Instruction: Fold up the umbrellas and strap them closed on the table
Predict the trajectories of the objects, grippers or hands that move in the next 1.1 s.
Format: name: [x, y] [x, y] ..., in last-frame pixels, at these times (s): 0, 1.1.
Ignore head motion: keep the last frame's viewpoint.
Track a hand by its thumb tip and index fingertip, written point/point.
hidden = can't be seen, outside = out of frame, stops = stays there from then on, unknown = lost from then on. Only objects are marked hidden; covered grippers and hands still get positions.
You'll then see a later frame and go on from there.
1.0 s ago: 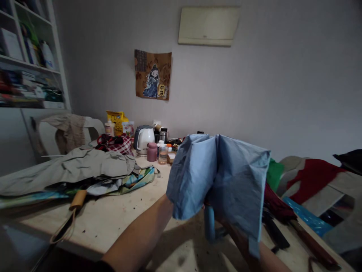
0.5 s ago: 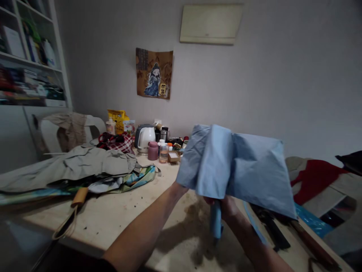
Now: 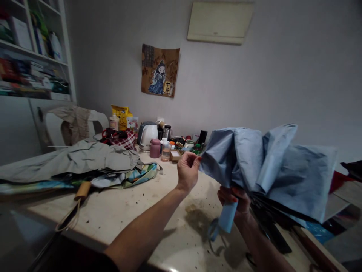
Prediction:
left hand: [204, 157]/[198, 160] [233, 191]/[226, 175]

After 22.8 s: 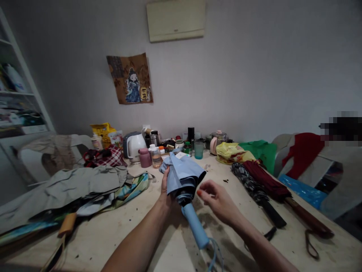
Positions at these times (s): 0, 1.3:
light blue folding umbrella: [184, 185] [175, 186]
right hand: [197, 192]/[199, 193] [187, 219]/[184, 217]

